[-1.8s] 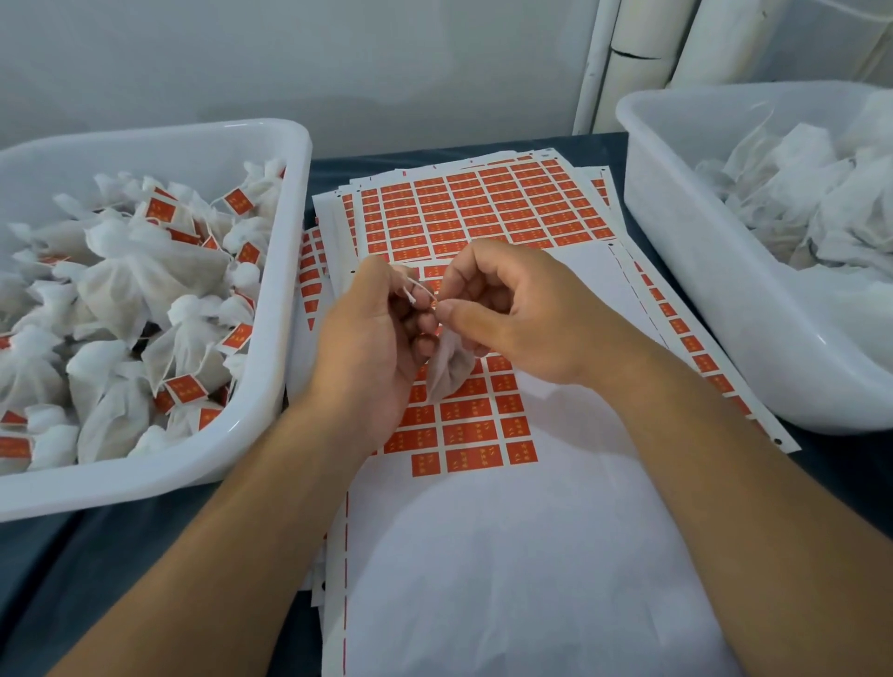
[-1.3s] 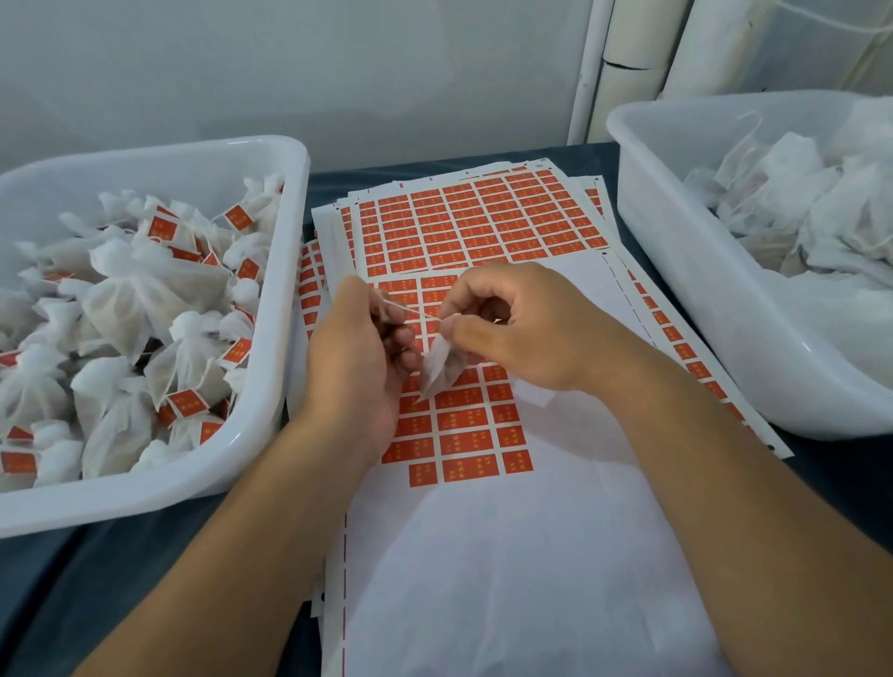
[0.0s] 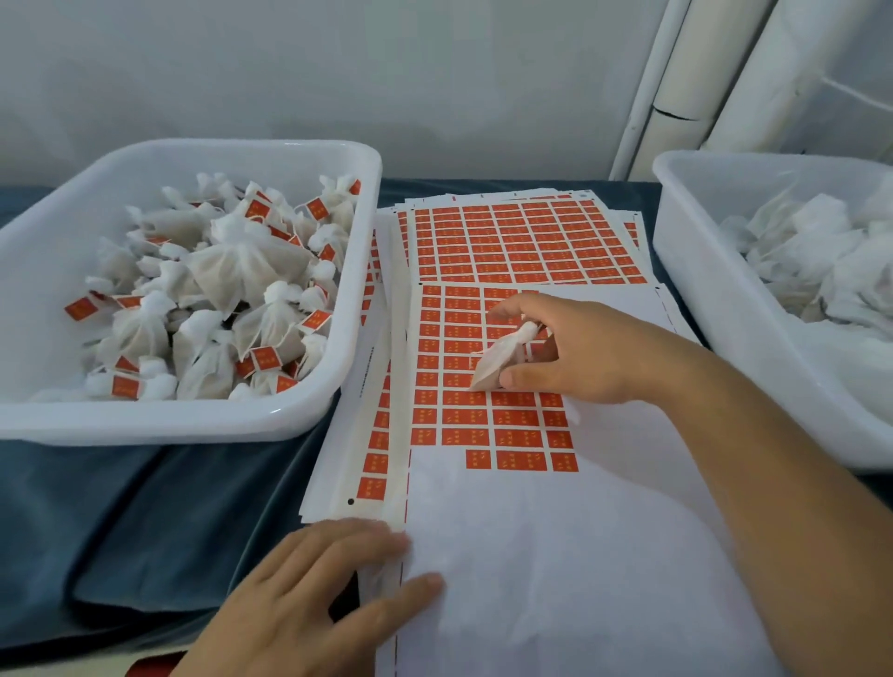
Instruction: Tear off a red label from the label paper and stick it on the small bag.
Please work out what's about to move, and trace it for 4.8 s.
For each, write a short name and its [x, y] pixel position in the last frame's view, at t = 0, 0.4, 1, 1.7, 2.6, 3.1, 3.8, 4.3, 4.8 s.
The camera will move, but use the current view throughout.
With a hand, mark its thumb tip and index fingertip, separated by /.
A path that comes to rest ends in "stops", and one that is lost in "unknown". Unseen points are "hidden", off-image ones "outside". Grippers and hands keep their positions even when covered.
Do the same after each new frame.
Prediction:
small white drawstring bag: [502, 356] [505, 381] [505, 381] [505, 381] [523, 387] [490, 418] [513, 436] [509, 385] [515, 378]
small red label: [520, 459] [520, 459] [510, 445] [502, 433] [614, 334] [591, 335] [527, 315] [501, 291] [529, 250]
partly used sheet of red labels: [568, 422] [565, 424] [562, 439] [557, 439] [555, 429] stops
left hand: [405, 674]/[440, 581] [409, 489]/[426, 444] [470, 460]/[495, 438] [461, 461]/[438, 403] [530, 387]/[524, 355] [479, 413]/[488, 393] [547, 374]/[515, 275] [563, 327]/[524, 212] [538, 308]/[506, 256]
right hand: [483, 377]/[479, 304] [510, 441]/[520, 388] [463, 453]/[480, 438] [508, 405]/[508, 425] [659, 326]/[637, 329] [620, 324]/[603, 332] [541, 320]/[513, 285] [504, 294]/[491, 277] [533, 265]/[529, 252]

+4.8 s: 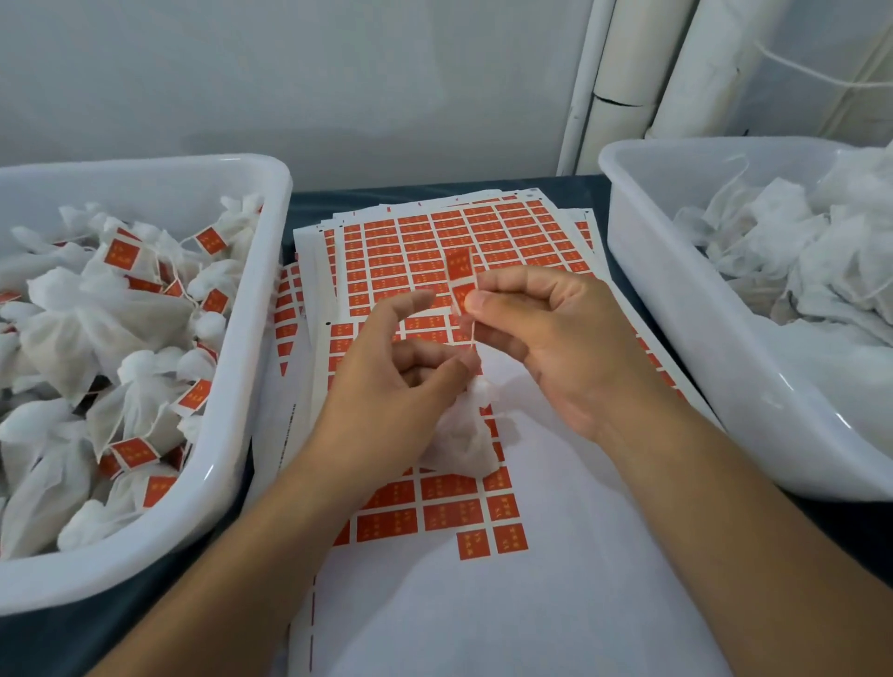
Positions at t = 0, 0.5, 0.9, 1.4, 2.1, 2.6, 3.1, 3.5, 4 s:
small white drawstring bag: [462, 436] [472, 429] [468, 445] [459, 446] [451, 437] [453, 439] [447, 434] [413, 387] [404, 374]
small red label: [462, 278] [475, 273] [498, 262] [455, 356] [443, 348] [443, 347] [449, 334] [450, 314] [452, 306]
left hand: [482, 345]/[439, 284] [472, 359]/[504, 354] [471, 383]/[502, 346] [473, 380]/[481, 328] [444, 346]/[464, 303] [468, 376]/[458, 316] [453, 364]/[468, 337] [476, 332]/[424, 273] [455, 328]/[442, 308]
right hand: [470, 294]/[464, 278] [484, 293]/[475, 281] [501, 269]/[496, 260] [466, 342]/[480, 317] [441, 334]/[461, 306] [446, 341]/[452, 334] [455, 322]/[458, 324] [456, 306]/[471, 284] [464, 299]/[474, 282]

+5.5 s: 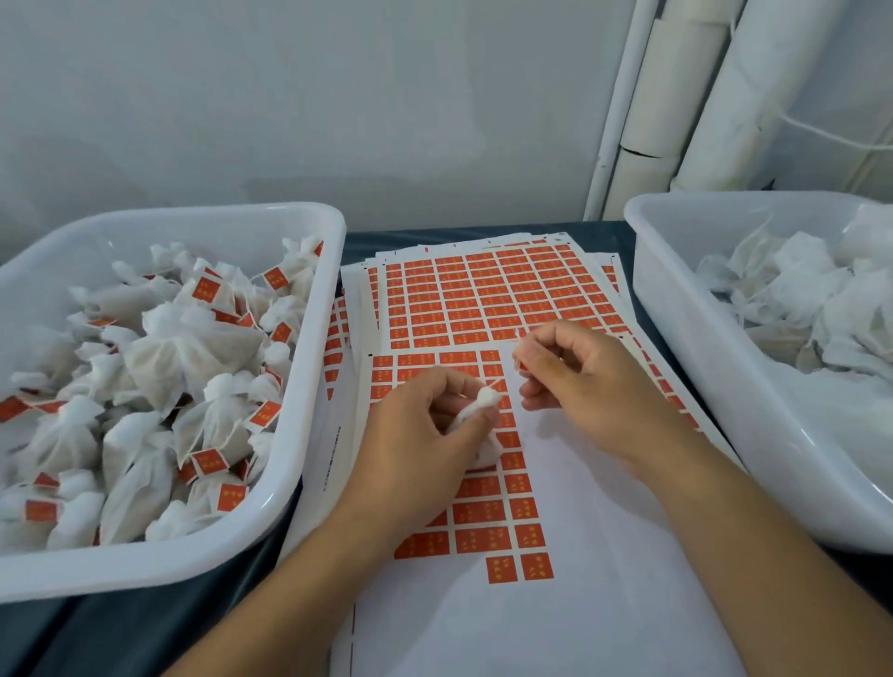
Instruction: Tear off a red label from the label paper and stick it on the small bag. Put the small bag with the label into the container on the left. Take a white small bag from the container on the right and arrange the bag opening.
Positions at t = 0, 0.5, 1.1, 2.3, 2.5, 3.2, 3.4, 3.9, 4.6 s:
small white drawstring bag: [480, 427] [395, 393] [78, 309] hidden hidden hidden hidden hidden hidden
small red label: [500, 387] [417, 378] hidden hidden hidden hidden hidden hidden hidden
small white drawstring bag: hidden hidden hidden hidden hidden hidden hidden [733, 219] [486, 400]
left hand: [501, 399]/[488, 396] [424, 365]/[409, 345] [95, 304]/[51, 265] [483, 418]/[484, 411] [485, 421]/[489, 403] [491, 419]/[489, 411] [490, 419]/[490, 413] [489, 399]/[483, 364] [491, 385]/[487, 356]
right hand: [520, 342]/[516, 354] [538, 309]/[525, 318] [537, 321]/[526, 327] [697, 113]/[686, 98] [829, 211]/[806, 222] [710, 298]/[717, 294] [702, 281]/[720, 279] [722, 169]/[737, 152] [492, 335]/[494, 330]

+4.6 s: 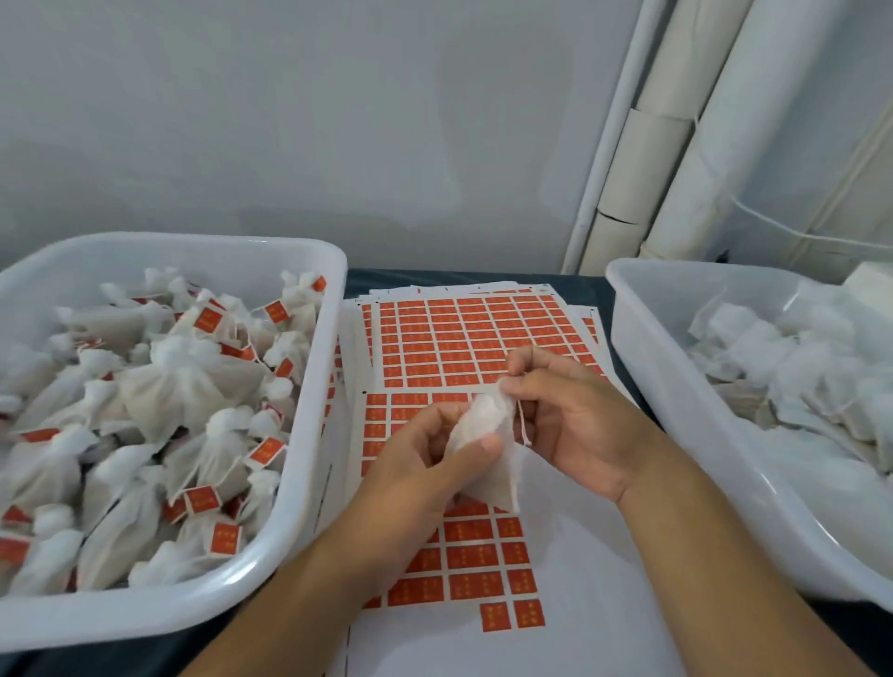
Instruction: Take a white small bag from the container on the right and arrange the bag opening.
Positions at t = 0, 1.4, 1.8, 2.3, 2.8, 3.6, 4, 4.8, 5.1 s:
small white drawstring bag: [487, 447] [470, 449] [494, 442] [447, 426] [444, 407] [426, 414] [438, 409] [495, 490] [477, 473]
left hand: [497, 434]/[487, 403] [509, 459]/[484, 444] [468, 409]/[513, 468] [434, 409]/[484, 415] [476, 407]/[484, 418] [408, 385]/[436, 404] [443, 400]/[469, 427] [470, 448]/[521, 501] [432, 421]/[457, 479]
right hand: [494, 384]/[498, 380] [542, 346]/[534, 385] [537, 351]/[526, 394] [479, 405]/[475, 462] [496, 381]/[484, 416] [519, 361]/[509, 401] [503, 387]/[488, 401] [471, 419]/[439, 412] [466, 422]/[453, 384]

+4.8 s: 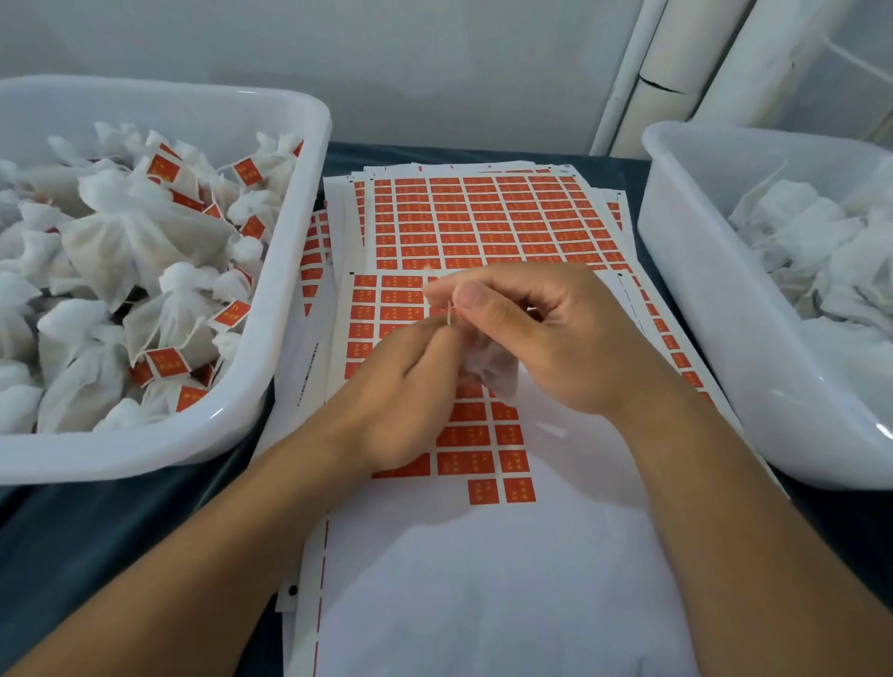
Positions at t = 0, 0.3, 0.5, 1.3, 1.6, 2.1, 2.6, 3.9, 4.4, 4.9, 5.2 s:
small white drawstring bag: [490, 362] [473, 345] [475, 352] [461, 343] [463, 333] [474, 312] [485, 310] [481, 320] [471, 318] stops
left hand: [463, 318]/[518, 375] [423, 292]/[448, 352] [449, 275]/[477, 345] [427, 279]/[462, 325] [411, 265]/[461, 323] [429, 277]/[466, 297] [464, 281]/[488, 301] [463, 278]/[470, 294] [458, 291]/[459, 287] [465, 292]/[455, 301] [443, 304]/[450, 334]
right hand: [464, 280]/[429, 276] [459, 283]/[446, 244] [462, 297]/[463, 282] [446, 353]/[427, 316] [446, 345]/[429, 306] [452, 308]/[448, 291] [473, 279]/[464, 278] [493, 278]/[452, 291] [473, 285]/[453, 289] [473, 286]/[458, 302] [471, 289]/[471, 295]

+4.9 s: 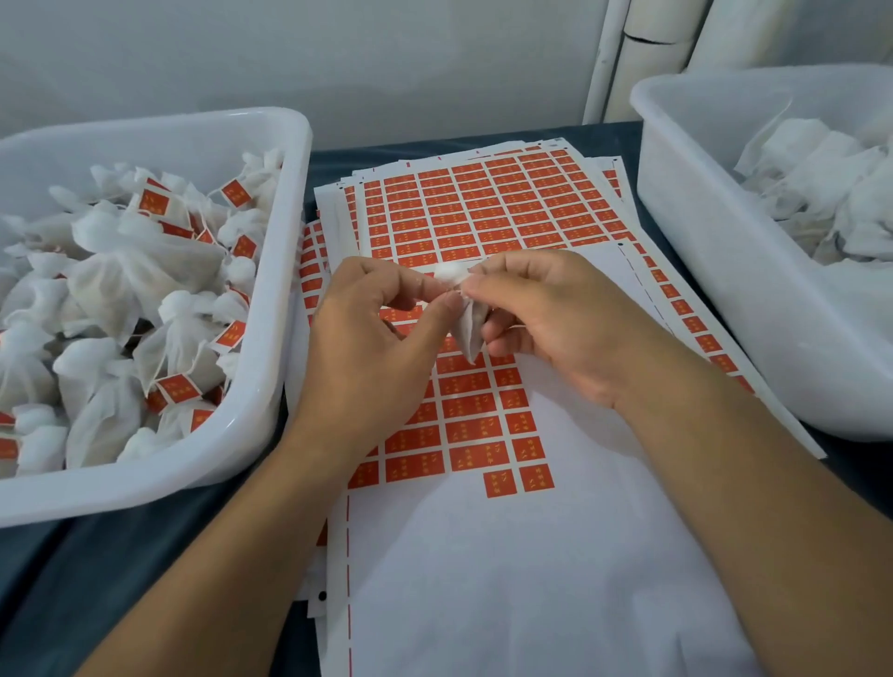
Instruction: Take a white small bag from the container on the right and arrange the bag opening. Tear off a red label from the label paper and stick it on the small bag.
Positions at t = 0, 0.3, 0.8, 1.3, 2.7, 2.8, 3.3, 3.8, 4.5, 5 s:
partly used sheet of red labels: [541, 429] [541, 429] [541, 429] [541, 429] [541, 429] [572, 431] [576, 431] [575, 446] [561, 448] [551, 481]
small white drawstring bag: [466, 310] [465, 310] [446, 315] [464, 318] [501, 479] stops
small red label: [537, 477] [537, 477] [537, 477] [537, 477] [537, 477] [541, 477] [558, 477] [556, 485] [578, 436] [604, 381]
left hand: [458, 284]/[450, 294] [439, 298]/[450, 328] [409, 297]/[431, 301] [398, 283]/[401, 285] outside/[339, 585] [339, 637]/[294, 520] [469, 508]/[477, 450] [452, 513]/[455, 454] [400, 512]/[404, 471] [446, 594]/[420, 422]
right hand: [466, 277]/[453, 295] [465, 280]/[465, 285] [437, 328]/[426, 269] [445, 318]/[439, 269] [564, 483]/[546, 412] [555, 488]/[541, 425] [537, 522]/[530, 460] [548, 520]/[546, 513] [601, 406]/[597, 462] [636, 372]/[607, 385]

